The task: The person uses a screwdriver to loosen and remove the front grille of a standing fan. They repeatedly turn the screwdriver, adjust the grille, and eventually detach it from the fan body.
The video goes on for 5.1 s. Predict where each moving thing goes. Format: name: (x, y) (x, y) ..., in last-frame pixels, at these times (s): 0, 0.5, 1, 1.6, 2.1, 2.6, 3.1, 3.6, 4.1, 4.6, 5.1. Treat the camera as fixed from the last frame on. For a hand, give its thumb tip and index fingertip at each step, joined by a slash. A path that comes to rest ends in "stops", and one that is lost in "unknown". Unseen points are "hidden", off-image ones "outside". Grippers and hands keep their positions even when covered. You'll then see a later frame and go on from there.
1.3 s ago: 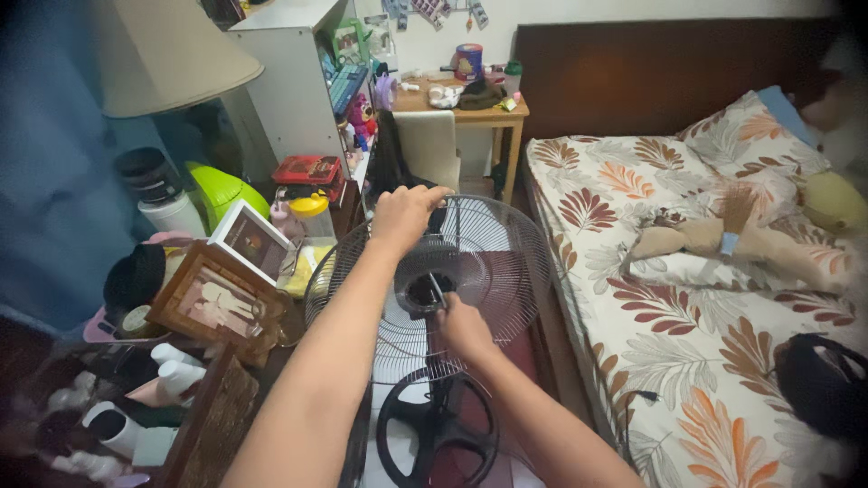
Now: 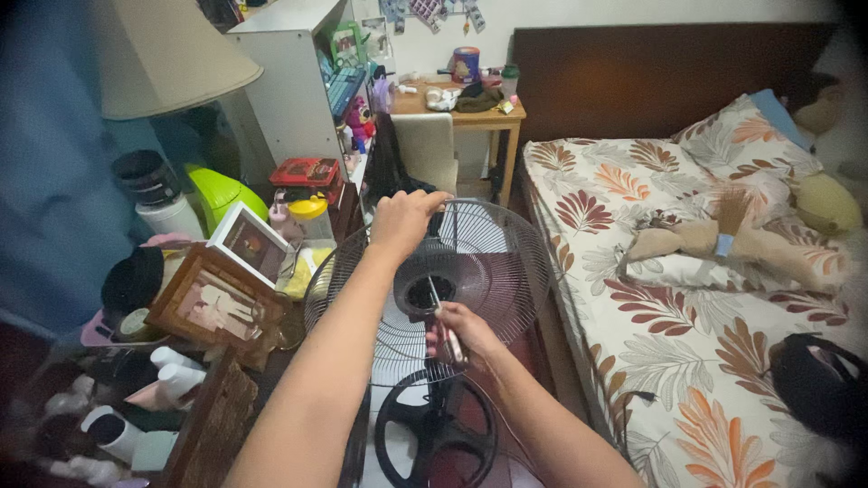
red and white handled screwdriver: (445, 323) (439, 328) (439, 329) (442, 323) (454, 323) (455, 320) (454, 327) (456, 324) (459, 325) (456, 327) (467, 327)
left hand: (433, 206)/(447, 197) (438, 215)/(446, 199) (430, 232)/(434, 208) (439, 296)/(439, 305) (444, 296)/(448, 299) (441, 291)/(448, 292) (440, 291)/(444, 292) (437, 292)/(442, 287) (437, 286)/(444, 285) stops
right hand: (444, 314)/(439, 311) (441, 320)/(435, 316) (438, 317)/(429, 319) (440, 319)/(430, 329) (460, 324)/(448, 327) (460, 328)/(450, 321) (458, 332)/(448, 331) (465, 337)/(461, 330) (466, 328)/(457, 327) (462, 335)/(458, 343) (472, 346)/(481, 330)

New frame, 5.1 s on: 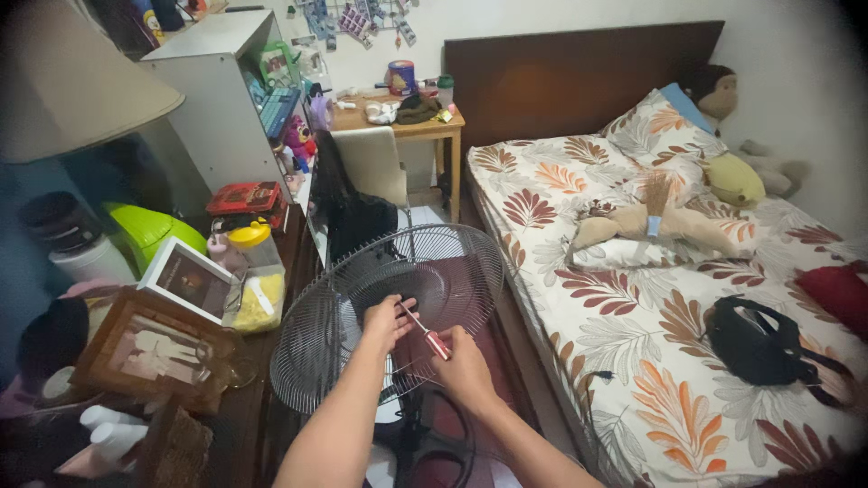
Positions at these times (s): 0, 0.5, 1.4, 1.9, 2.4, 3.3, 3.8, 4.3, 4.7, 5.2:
red and white handled screwdriver: (429, 336) (435, 331) (433, 338) (434, 342) (366, 401) outside outside (333, 447) (436, 387) (457, 363)
black standing fan with wire grille: (389, 309) (389, 309) (389, 309) (389, 309) (389, 309) (389, 309) (389, 309) (389, 309) (389, 309) (417, 320)
left hand: (394, 298)/(402, 298) (394, 300)/(407, 302) (394, 331)/(401, 330) (324, 408)/(329, 407) (292, 434)/(291, 435) outside outside (299, 429)/(294, 442) (423, 336)/(419, 327) (433, 256)/(427, 262)
right hand: (436, 355)/(442, 337) (440, 355)/(450, 336) (439, 358)/(448, 340) (433, 361)/(442, 342) (367, 415)/(364, 401) outside outside (342, 465)/(334, 448) (438, 396)/(435, 377) (459, 379)/(457, 364)

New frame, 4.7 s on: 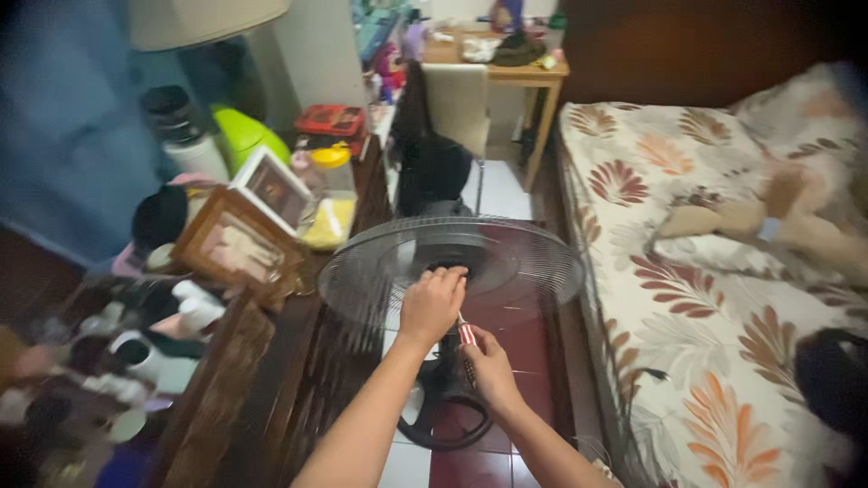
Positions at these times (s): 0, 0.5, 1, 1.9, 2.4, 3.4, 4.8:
red and white handled screwdriver: (465, 333) (490, 318) (485, 290) (484, 286) (485, 287) (492, 281) (488, 298)
black standing fan with wire grille: (450, 271) (459, 266) (449, 255) (446, 253) (448, 253) (448, 255) (446, 264)
left hand: (463, 282)/(461, 274) (490, 206)/(483, 211) (478, 162)/(485, 173) (474, 160)/(479, 172) (474, 160)/(478, 172) (468, 168)/(478, 182) (484, 281)/(490, 284)
right hand: (465, 342)/(466, 325) (489, 332)/(490, 319) (484, 302)/(490, 287) (485, 300)/(489, 288) (488, 302)/(491, 290) (491, 294)/(499, 280) (500, 306)/(491, 313)

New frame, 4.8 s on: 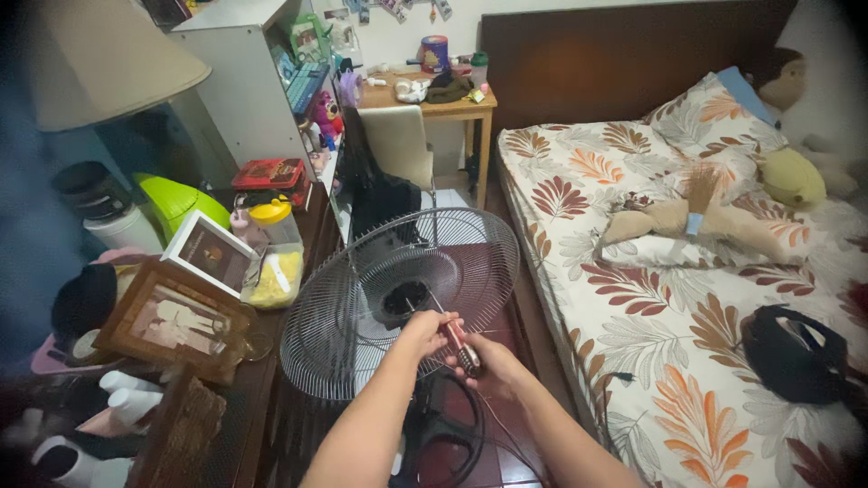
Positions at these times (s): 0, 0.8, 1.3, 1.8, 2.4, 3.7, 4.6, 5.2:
red and white handled screwdriver: (454, 332) (456, 331) (458, 339) (464, 337) (473, 340) stops
left hand: (450, 313)/(457, 316) (450, 310)/(453, 315) (438, 300)/(441, 300) (433, 297)/(439, 299) (437, 300)/(443, 307) (434, 302)/(441, 307) stops
right hand: (467, 338)/(459, 346) (469, 336)/(466, 348) (470, 338)/(469, 344) (464, 349)/(474, 333) (475, 350)/(484, 340) stops

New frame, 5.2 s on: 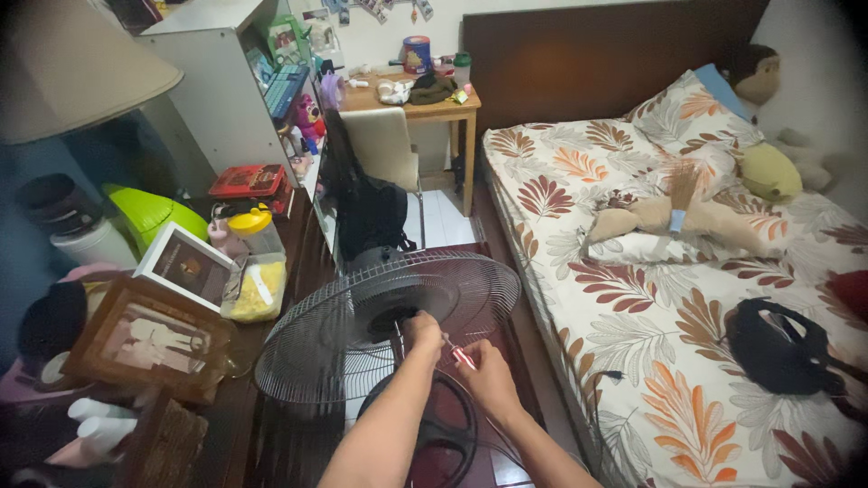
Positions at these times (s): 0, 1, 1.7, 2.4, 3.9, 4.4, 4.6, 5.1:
red and white handled screwdriver: (458, 354) (457, 355) (455, 355) (422, 388) outside outside outside (381, 403)
left hand: (415, 310)/(427, 315) (421, 315)/(425, 319) (415, 316)/(429, 317) (381, 360)/(389, 358) outside outside (224, 484)/outside (319, 386)/(312, 391)
right hand: (459, 365)/(469, 354) (458, 367)/(468, 356) (457, 367)/(467, 356) (429, 404)/(431, 391) outside outside outside/(280, 483) (382, 424)/(384, 405)

